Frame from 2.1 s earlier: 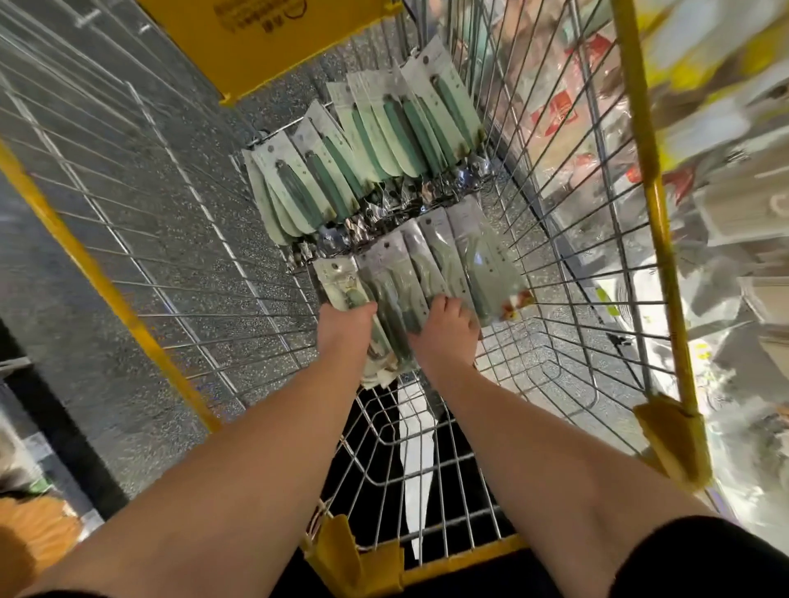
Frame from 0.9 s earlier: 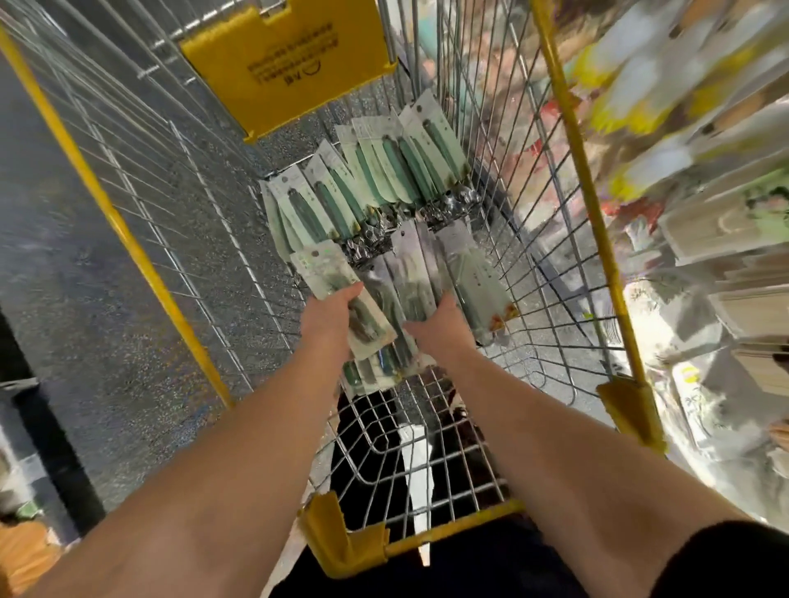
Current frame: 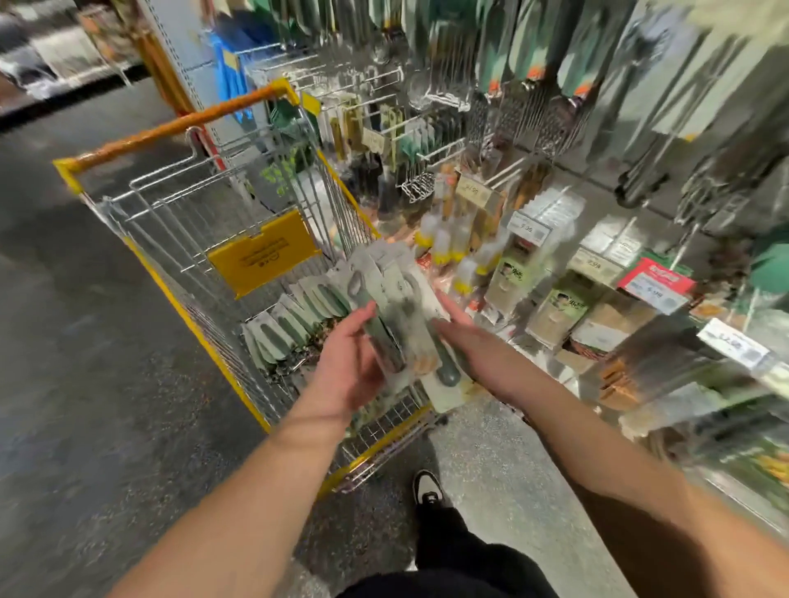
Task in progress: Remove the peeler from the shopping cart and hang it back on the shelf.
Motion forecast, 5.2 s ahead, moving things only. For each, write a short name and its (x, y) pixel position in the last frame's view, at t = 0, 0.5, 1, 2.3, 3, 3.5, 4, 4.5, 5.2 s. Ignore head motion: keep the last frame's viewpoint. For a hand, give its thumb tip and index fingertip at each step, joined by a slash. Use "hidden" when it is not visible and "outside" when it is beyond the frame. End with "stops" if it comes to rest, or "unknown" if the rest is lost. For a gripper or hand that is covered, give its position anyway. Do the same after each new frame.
packaged green corkscrew opener: (385, 323) (714, 590) hidden hidden hidden hidden hidden hidden hidden
left hand: (384, 308)/(414, 318) (633, 436)/(675, 450) unknown
right hand: (429, 321)/(430, 286) (699, 525)/(676, 436) unknown

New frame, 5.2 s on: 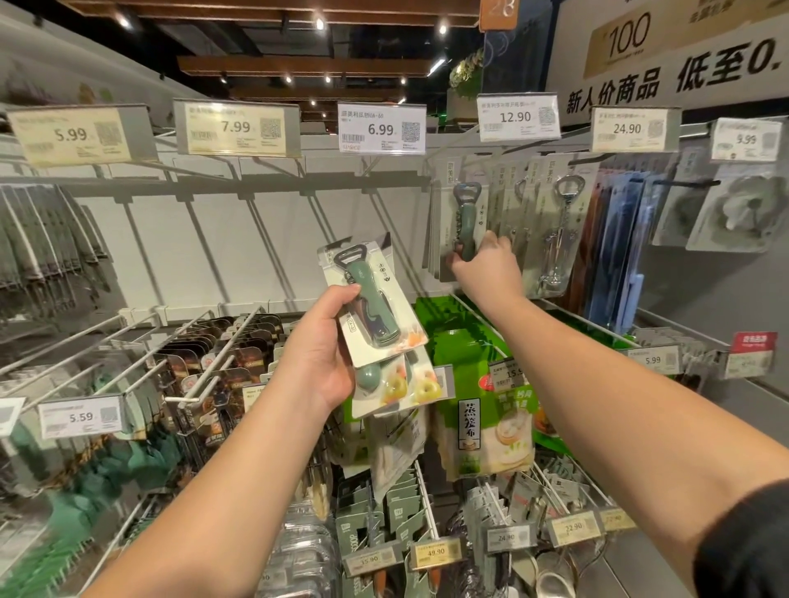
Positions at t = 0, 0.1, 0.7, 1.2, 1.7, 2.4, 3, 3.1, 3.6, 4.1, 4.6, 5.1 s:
packaged green corkscrew opener: (372, 300) (373, 301) (375, 315) (405, 323) (477, 297) (505, 223) (481, 223) (479, 223) (471, 218) (466, 227) stops
packaged green straight peeler: (376, 377) (376, 379) (377, 401) (391, 385) (390, 357) (376, 343) (358, 337) (359, 337) (362, 336) (367, 342) (368, 340) (368, 330)
left hand: (365, 289)/(376, 288) (366, 289)/(375, 289) (375, 306)/(381, 304) (383, 312)/(406, 312) (400, 342)/(392, 302) (381, 323)/(374, 282) (363, 318)/(356, 276) (364, 318)/(358, 276) (366, 316)/(358, 274) (372, 330)/(364, 285) (356, 352)/(339, 339) (349, 334)/(358, 325)
right hand: (452, 251)/(482, 245) (450, 251)/(480, 245) (392, 300)/(405, 284) (393, 341)/(412, 322) (459, 319)/(481, 305) (480, 247)/(532, 217) (466, 248)/(501, 232) (460, 247)/(491, 237) (453, 248)/(503, 224) (347, 381)/(386, 328) (361, 383)/(383, 351) (363, 367)/(372, 347)

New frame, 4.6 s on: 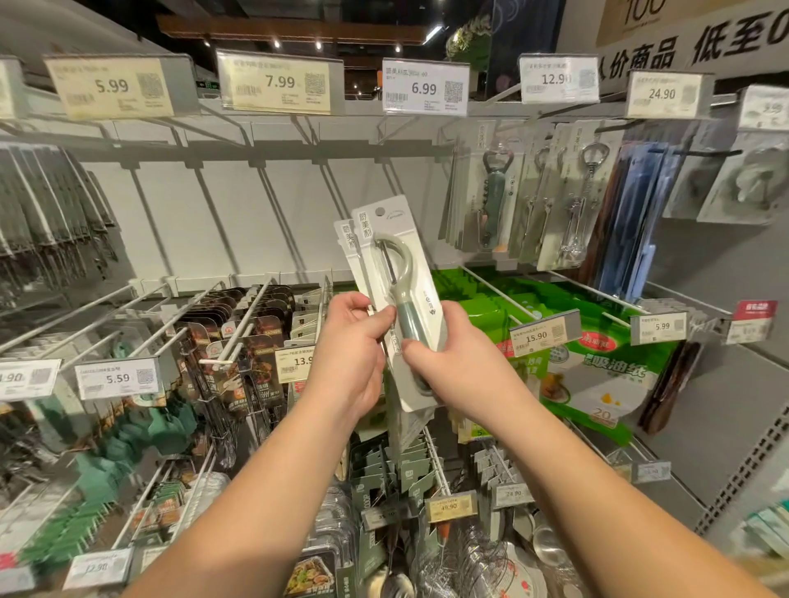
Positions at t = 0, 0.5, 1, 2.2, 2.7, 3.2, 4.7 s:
packaged green straight peeler: (406, 302) (404, 292) (432, 250) (401, 206) (387, 199) (383, 199) (376, 179)
packaged green straight peeler: (359, 271) (358, 286) (363, 287) (335, 282) (326, 266) (332, 261) (417, 218)
left hand: (391, 315)/(376, 301) (386, 297)/(393, 288) (367, 284)/(374, 268) (337, 263)/(344, 251) (323, 257)/(329, 246) (328, 259)/(335, 251) (403, 229)/(418, 227)
right hand: (400, 343)/(419, 313) (402, 328)/(408, 309) (425, 297)/(448, 271) (395, 244)/(416, 237) (381, 230)/(407, 219) (379, 226)/(409, 217) (408, 266)/(432, 251)

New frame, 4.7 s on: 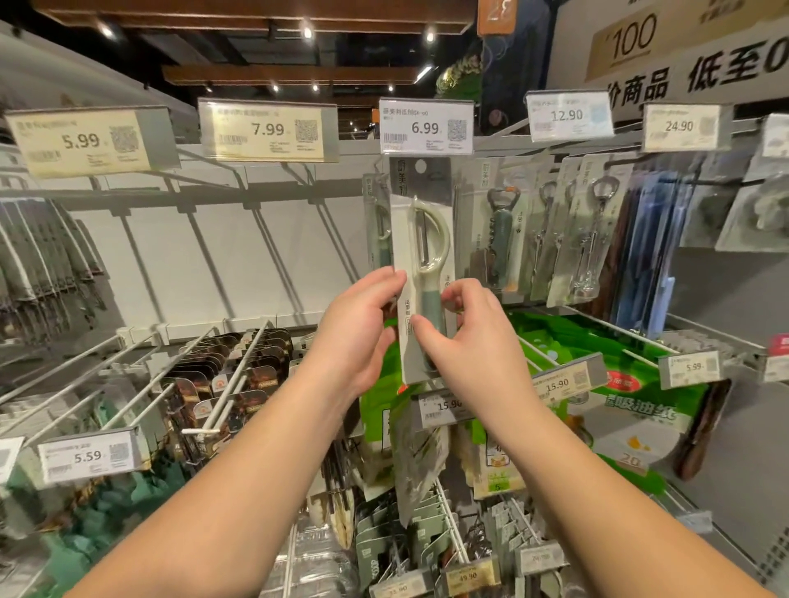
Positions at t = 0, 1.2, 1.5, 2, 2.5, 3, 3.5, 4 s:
packaged green straight peeler: (423, 269) (407, 249) (393, 242) (384, 232) (381, 230) (354, 273) hidden hidden
left hand: (407, 277)/(423, 275) (382, 265)/(389, 255) (370, 258)/(378, 248) (363, 257)/(374, 246) (352, 257)/(360, 251) (69, 404)/(97, 382) unknown
right hand: (413, 317)/(440, 300) (402, 282)/(420, 271) (388, 268)/(406, 259) (382, 257)/(401, 244) (376, 262)/(399, 252) (224, 342)/(236, 304) outside outside

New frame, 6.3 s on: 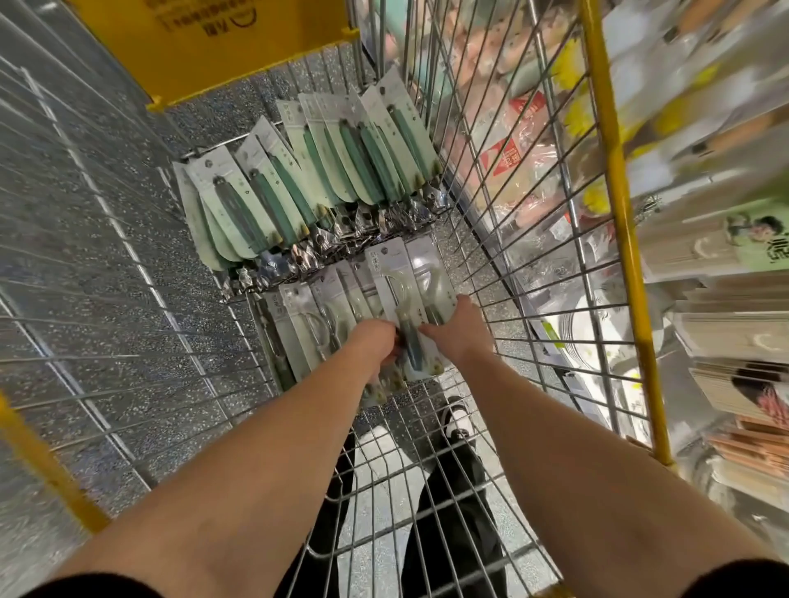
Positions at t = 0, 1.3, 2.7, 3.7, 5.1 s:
right hand: (415, 328)/(454, 304) outside unknown

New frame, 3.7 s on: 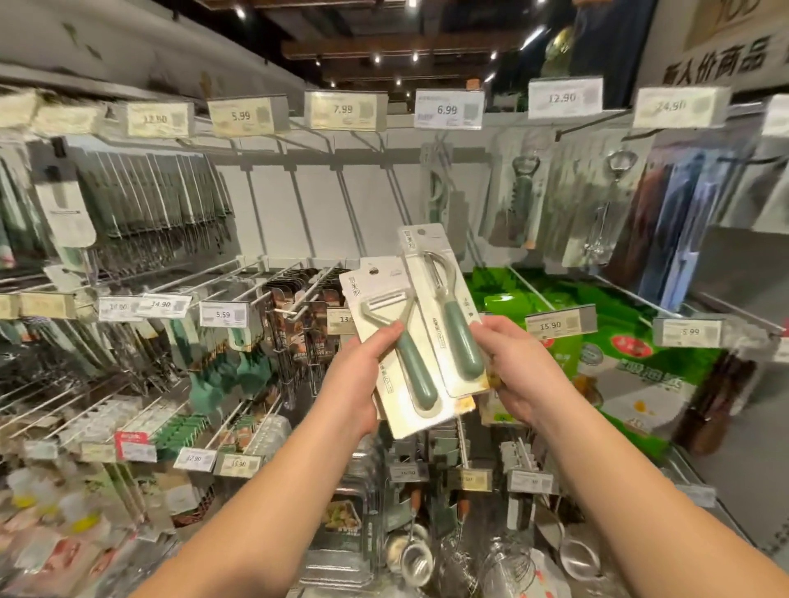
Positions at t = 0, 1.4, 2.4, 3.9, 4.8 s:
packaged green straight peeler: (446, 308) (444, 209) (438, 202) hidden (414, 201)
packaged green Y-shaped peeler: (404, 348) (370, 275) (362, 258) (356, 238) (364, 198)
packaged green Y-shaped peeler: hidden (363, 194) hidden (273, 268) (286, 250)
left hand: (406, 328)/(404, 326) (366, 248)/(372, 247) (361, 237)/(363, 241) (272, 274)/(275, 262) (289, 247)/(282, 238)
right hand: (465, 325)/(459, 329) (456, 232)/(460, 229) (443, 223)/(441, 225) (337, 270)/(393, 237) (351, 226)/(399, 203)

